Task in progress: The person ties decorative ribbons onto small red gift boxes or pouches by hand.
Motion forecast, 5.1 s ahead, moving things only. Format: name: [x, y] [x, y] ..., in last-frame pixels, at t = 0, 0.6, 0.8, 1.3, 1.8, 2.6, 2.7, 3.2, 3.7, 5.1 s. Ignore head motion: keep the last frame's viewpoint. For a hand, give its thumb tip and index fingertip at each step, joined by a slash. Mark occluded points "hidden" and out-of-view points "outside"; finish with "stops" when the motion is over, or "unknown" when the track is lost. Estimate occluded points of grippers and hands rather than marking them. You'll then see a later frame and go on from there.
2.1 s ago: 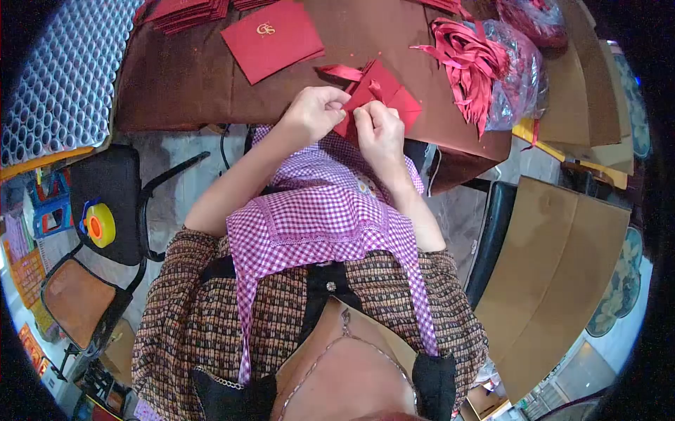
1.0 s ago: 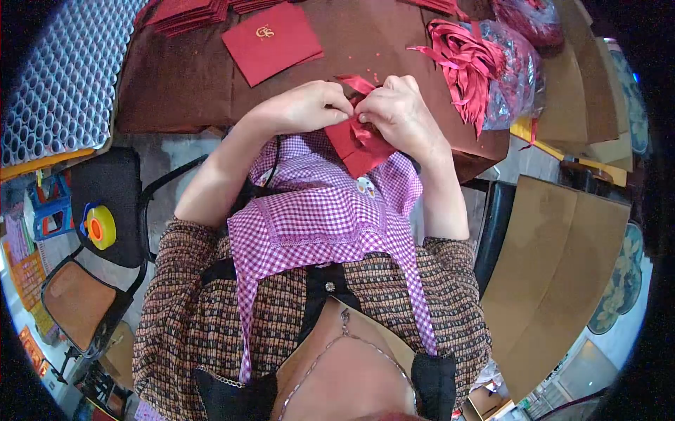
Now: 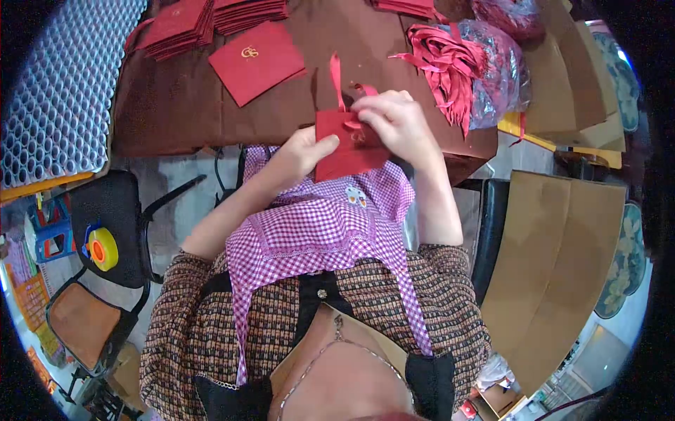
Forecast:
red paper gift bag with gold logo: [351, 143] [348, 157] [351, 159] [327, 127] [347, 104] [335, 116] [335, 116] [339, 122] stops
red satin ribbon: [337, 84] [382, 112] [363, 128] [337, 82] [295, 69] [299, 79] [298, 79] [302, 78] [302, 80] [305, 87]
left hand: [340, 144]/[349, 134] [330, 141]/[343, 138] [337, 144]/[350, 139] [311, 108]/[323, 97] [303, 99]/[299, 82] [312, 102]/[314, 93] [312, 102]/[316, 93] [321, 105]/[324, 89] [325, 105]/[324, 91] [329, 111]/[331, 103]
right hand: [364, 121]/[362, 113] [391, 87]/[394, 91] [355, 115]/[348, 107] [349, 159]/[347, 111] [373, 129]/[365, 115] [397, 58]/[396, 50] [398, 57]/[398, 53] [364, 92]/[366, 87] [348, 98]/[348, 92] [343, 99]/[350, 107]

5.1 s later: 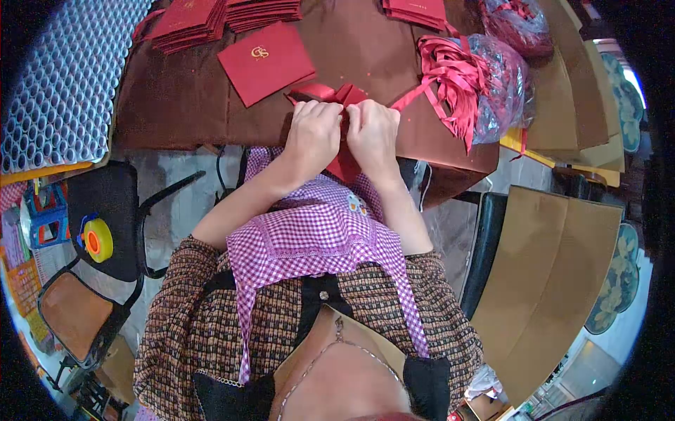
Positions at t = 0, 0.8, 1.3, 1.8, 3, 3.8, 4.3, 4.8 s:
red paper gift bag with gold logo: [345, 132] [345, 133] [350, 131] [351, 137] [346, 145] [345, 146] [349, 155] [351, 154]
red satin ribbon: [314, 93] [315, 96] [322, 101] [323, 104] [325, 97] [327, 97] [334, 105] [342, 105]
red satin ribbon: [409, 98] [407, 99] [404, 100] [405, 99] [413, 99] [416, 102] [421, 100] [332, 118]
left hand: [337, 119]/[339, 110] [338, 123]/[340, 115] [341, 130]/[346, 123] [341, 124]/[343, 112] [337, 124]/[341, 117] [336, 126]/[345, 117] [342, 135]/[344, 129] [299, 108]/[299, 110]
right hand: [351, 107]/[358, 115] [350, 113]/[356, 119] [357, 118]/[355, 123] [365, 122]/[363, 127] [367, 118]/[364, 113] [357, 132]/[361, 129] [367, 127]/[360, 119] [373, 126]/[372, 122]

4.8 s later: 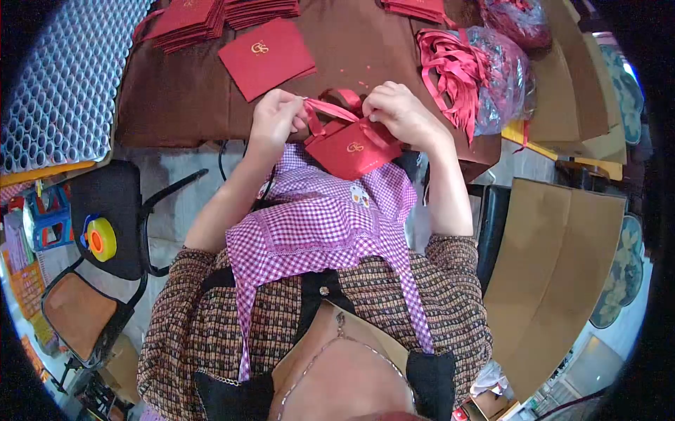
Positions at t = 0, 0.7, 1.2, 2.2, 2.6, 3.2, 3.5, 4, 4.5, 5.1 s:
red paper gift bag with gold logo: [353, 145] [359, 140] [359, 128] [357, 131] [351, 130] [358, 114] [356, 113] [364, 109] [359, 121] [352, 102]
red satin ribbon: [343, 97] [340, 85] [332, 78] [323, 79] [322, 79] [323, 77] [325, 77] [329, 75] [321, 74] [314, 72]
red satin ribbon: [333, 111] [343, 102] [373, 100] [372, 105] [353, 109] [351, 100] [352, 99] [356, 94] [359, 102] [351, 90]
left hand: [300, 101]/[301, 103] [323, 130]/[322, 119] [320, 119]/[314, 115] [315, 123]/[321, 117] [316, 121]/[319, 114] [321, 119]/[324, 112] [322, 119]/[327, 114] [325, 119]/[330, 112] stops
right hand: [374, 117]/[373, 113] [372, 101]/[369, 97] [432, 88]/[429, 95] [402, 100]/[398, 92] [364, 124]/[363, 118] [340, 124]/[349, 123] [340, 125]/[348, 127] [347, 122]/[355, 123] [388, 104]/[391, 104] [346, 119]/[350, 117]

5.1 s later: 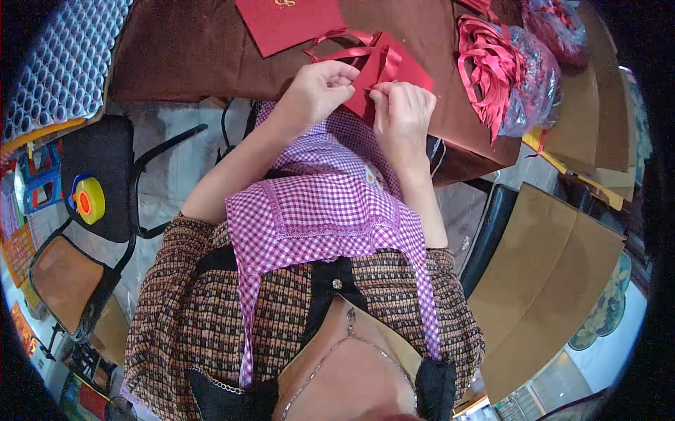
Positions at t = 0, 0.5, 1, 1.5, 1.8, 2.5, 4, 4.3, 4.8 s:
red paper gift bag with gold logo: [386, 76] [387, 76] [394, 75] [391, 85] [392, 81] [374, 126] [384, 113] [383, 109] [330, 96]
red satin ribbon: [348, 35] [354, 38] [357, 38] [365, 40] [369, 40] [395, 63] [386, 57] [425, 72] [407, 66]
red satin ribbon: [388, 63] [390, 66] [366, 58] [370, 58] [374, 59] [373, 81] [392, 80] [402, 79] [338, 52]
left hand: [352, 89]/[356, 76] [352, 90]/[358, 79] [354, 94]/[360, 84] [350, 91]/[357, 82] [355, 92]/[360, 81] [351, 109]/[361, 100] [368, 81]/[380, 83] [361, 62]/[376, 67] [293, 61]/[311, 58]
right hand: [376, 93]/[382, 92] [370, 95]/[377, 97] [367, 94]/[374, 98] [378, 106]/[387, 96] [372, 102]/[376, 99] [388, 109]/[384, 102] [411, 93]/[411, 85] [449, 82]/[436, 94] [417, 71]/[403, 74]

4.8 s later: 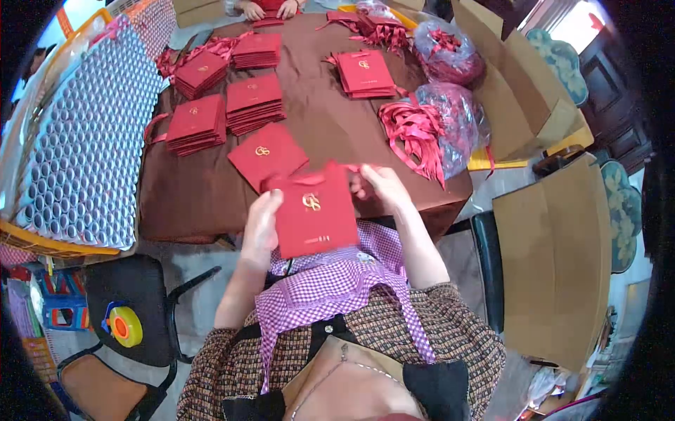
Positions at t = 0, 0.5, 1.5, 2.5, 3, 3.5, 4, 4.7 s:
red paper gift bag with gold logo: [313, 210] [328, 135] [362, 81] [367, 75] stops
red satin ribbon: [308, 180] [319, 105] hidden hidden hidden hidden hidden hidden
left hand: [283, 194]/[293, 189] [296, 122]/[309, 116] [357, 72]/[349, 59] [368, 33]/[367, 36] outside [234, 87]/[275, 58] [241, 152]/[229, 142] [249, 157]/[236, 149]
right hand: [360, 171]/[353, 177] [364, 155]/[337, 133] [369, 103]/[361, 76] [424, 72]/[411, 54] [499, 69]/[495, 49] [562, 144]/[551, 129] [415, 165]/[418, 158] [423, 144]/[421, 143]

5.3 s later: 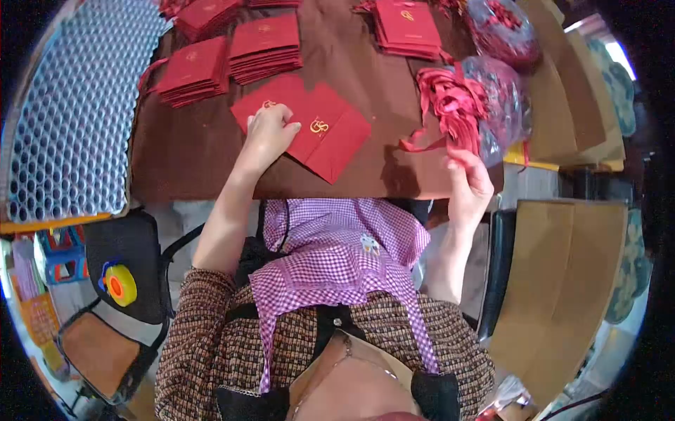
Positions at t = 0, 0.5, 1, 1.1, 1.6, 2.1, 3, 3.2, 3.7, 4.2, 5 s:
red paper gift bag with gold logo: [327, 131] [359, 161] [361, 179] [360, 179] [359, 183] [353, 185] [356, 189] [359, 188] [363, 193] [375, 193] [368, 172]
red satin ribbon: [427, 145] [435, 181] [432, 190] [435, 194] [427, 202] [420, 204] [420, 208] [362, 154] [388, 184] [364, 154] [373, 153]
left hand: [295, 125]/[284, 118] [331, 147]/[330, 135] [353, 153]/[344, 148] [351, 152]/[342, 147] [351, 159]/[351, 146] [349, 160]/[351, 148] [345, 153]/[354, 149] [348, 152]/[351, 149] [352, 160]/[353, 156] [315, 131]/[312, 119] [336, 162]/[331, 157]
right hand: [451, 162]/[453, 151] [476, 153]/[476, 142] [376, 164]/[379, 160] [376, 163]/[378, 160] [375, 154]/[380, 154] [366, 154]/[372, 157] [362, 154]/[365, 155] [368, 149]/[367, 146] [371, 156]/[371, 151] [385, 152]/[383, 150] [414, 202]/[422, 194]

